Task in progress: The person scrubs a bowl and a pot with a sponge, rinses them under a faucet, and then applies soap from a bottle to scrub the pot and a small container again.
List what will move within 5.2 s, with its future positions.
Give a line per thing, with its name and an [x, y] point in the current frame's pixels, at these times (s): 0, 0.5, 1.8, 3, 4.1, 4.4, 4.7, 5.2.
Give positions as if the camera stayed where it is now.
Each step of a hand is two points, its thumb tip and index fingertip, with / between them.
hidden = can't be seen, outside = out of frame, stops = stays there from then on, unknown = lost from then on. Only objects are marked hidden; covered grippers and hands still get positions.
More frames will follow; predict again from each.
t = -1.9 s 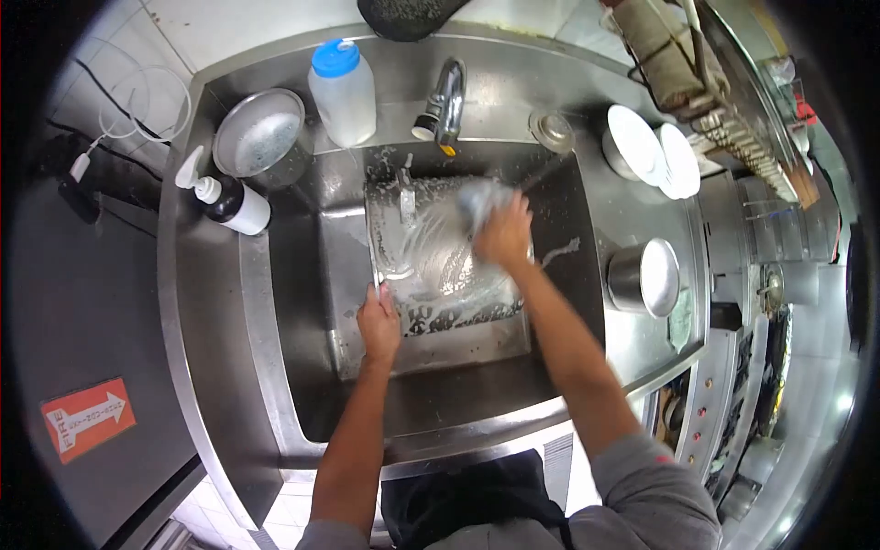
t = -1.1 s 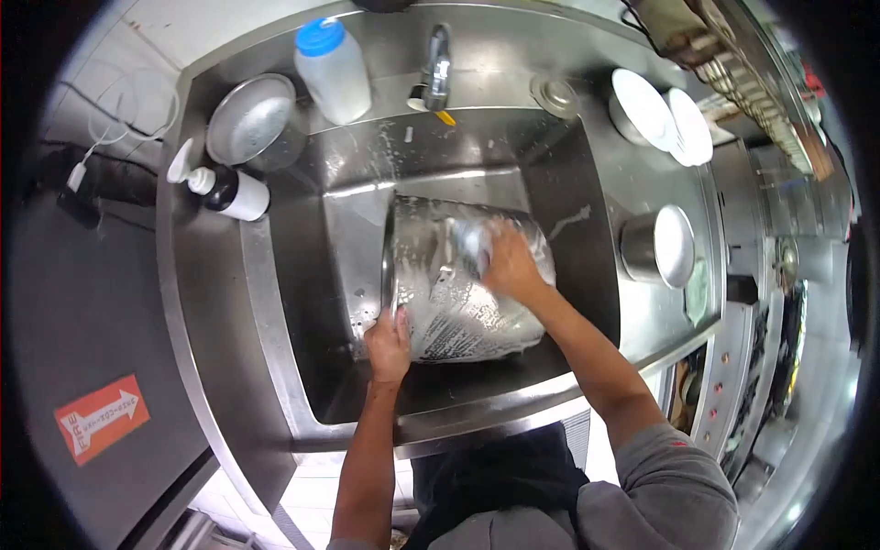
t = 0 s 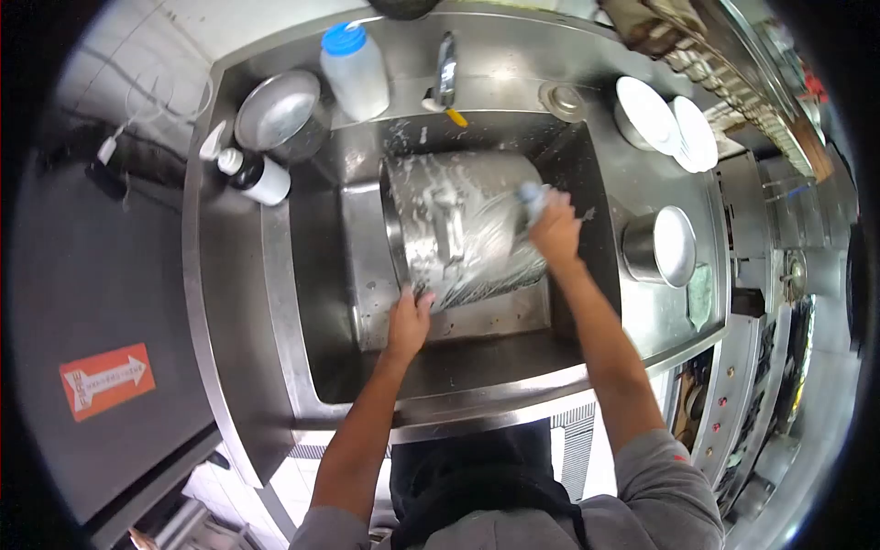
large stainless steel pot: [465, 228] [450, 213] [455, 222] [446, 212] [427, 226] [425, 220] [425, 220] [431, 211]
soapy light blue sponge: [533, 201] [416, 253] [411, 239] [471, 227] [433, 179] [436, 171] [446, 161] [465, 261]
left hand: [428, 291]/[417, 285] [410, 257]/[415, 257] [383, 203]/[409, 200] [399, 202]/[393, 214] [399, 208]/[397, 223] [403, 209]/[400, 224] [401, 205]/[397, 219] [402, 201]/[400, 214]
right hand: [534, 216]/[541, 195] [417, 257]/[425, 234] [413, 265]/[416, 243] [478, 220]/[462, 209] [451, 176]/[425, 164] [452, 169]/[427, 166] [461, 170]/[442, 163] [474, 277]/[460, 260]

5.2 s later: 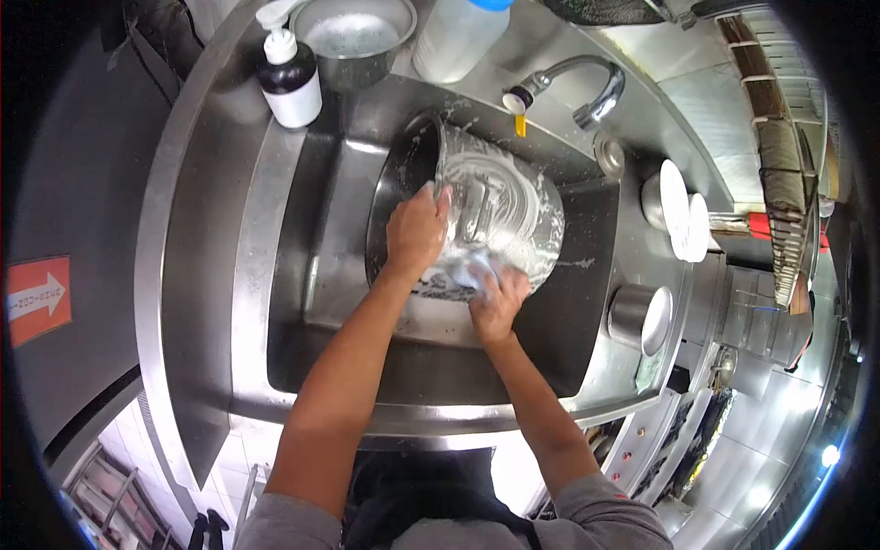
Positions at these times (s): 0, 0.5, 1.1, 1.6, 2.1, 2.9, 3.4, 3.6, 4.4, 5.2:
large stainless steel pot: [470, 210] [468, 212] [454, 220] [464, 221] [458, 223] [466, 225] [463, 226] [464, 224] [468, 209] [463, 206]
soapy light blue sponge: [477, 272] [458, 249] [504, 232] [516, 202] [504, 229] [466, 224] [472, 212] [468, 218] [475, 206] [498, 240]
left hand: [447, 187]/[430, 199] [445, 180]/[429, 192] [443, 200]/[426, 209] [441, 199]/[423, 205] [441, 201]/[422, 211] [433, 211]/[413, 226] [430, 210]/[412, 221] stops
right hand: [480, 291]/[474, 270] [447, 264]/[444, 254] [510, 228]/[503, 214] [529, 223]/[527, 207] [535, 239]/[514, 229] [502, 247]/[492, 233] [500, 237]/[497, 221] [500, 242]/[497, 226] [505, 230]/[498, 206] [497, 264]/[497, 246]

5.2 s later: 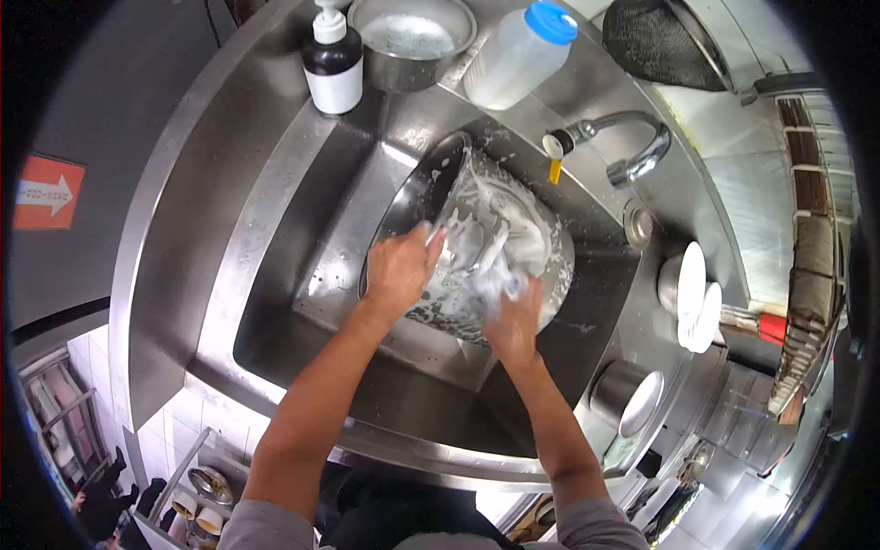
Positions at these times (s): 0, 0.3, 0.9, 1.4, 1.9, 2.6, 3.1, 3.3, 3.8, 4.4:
large stainless steel pot: [473, 238] [473, 244] [497, 273] [494, 268] [501, 271] [511, 281] [520, 279] [522, 278] [522, 292] [517, 300]
soapy light blue sponge: [500, 282] [497, 285] [493, 251] [482, 283] [478, 293] [549, 313] [528, 222] [508, 253] [563, 256] [486, 266]
left hand: [440, 235]/[420, 237] [440, 239]/[421, 248] [449, 289]/[447, 300] [454, 271]/[455, 281] [464, 261]/[455, 283] [486, 275]/[472, 279] [479, 280]/[463, 283] [478, 278]/[463, 275] [460, 282]/[443, 292] [459, 291]/[443, 298]
right hand: [494, 306]/[498, 288] [491, 305]/[499, 290] [458, 286]/[491, 274] [468, 301]/[483, 302] [457, 311]/[481, 307] [539, 338]/[548, 326] [524, 260]/[524, 237] [527, 262]/[508, 251] [535, 277]/[542, 248] [490, 285]/[494, 263]

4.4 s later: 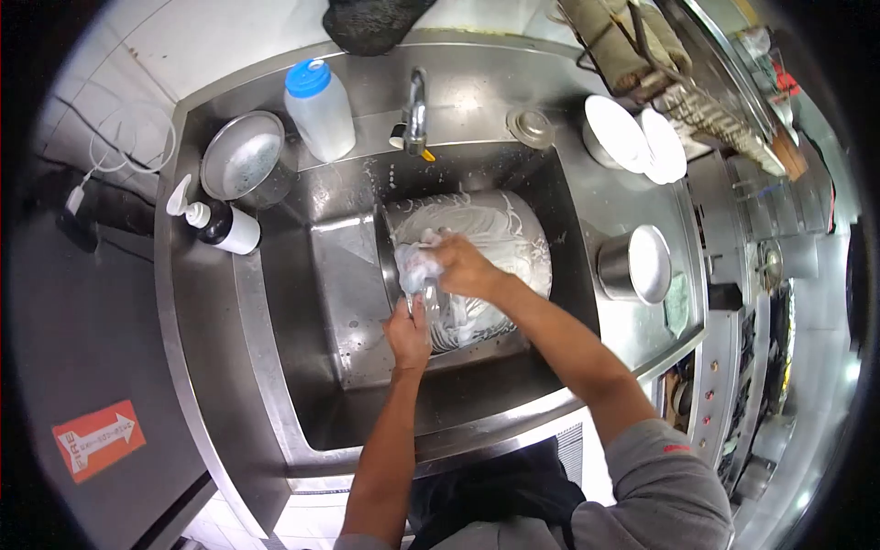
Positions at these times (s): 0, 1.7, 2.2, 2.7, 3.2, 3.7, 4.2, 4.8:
large stainless steel pot: [465, 269] [474, 286] [461, 282] [448, 278] stops
soapy light blue sponge: [418, 265] [579, 274] [567, 291] [554, 308] [541, 324] [556, 324] [578, 331] [572, 333]
left hand: [418, 296]/[415, 308] [456, 352]/[439, 343] unknown
right hand: [432, 276]/[421, 259] [583, 302]/[587, 270] unknown

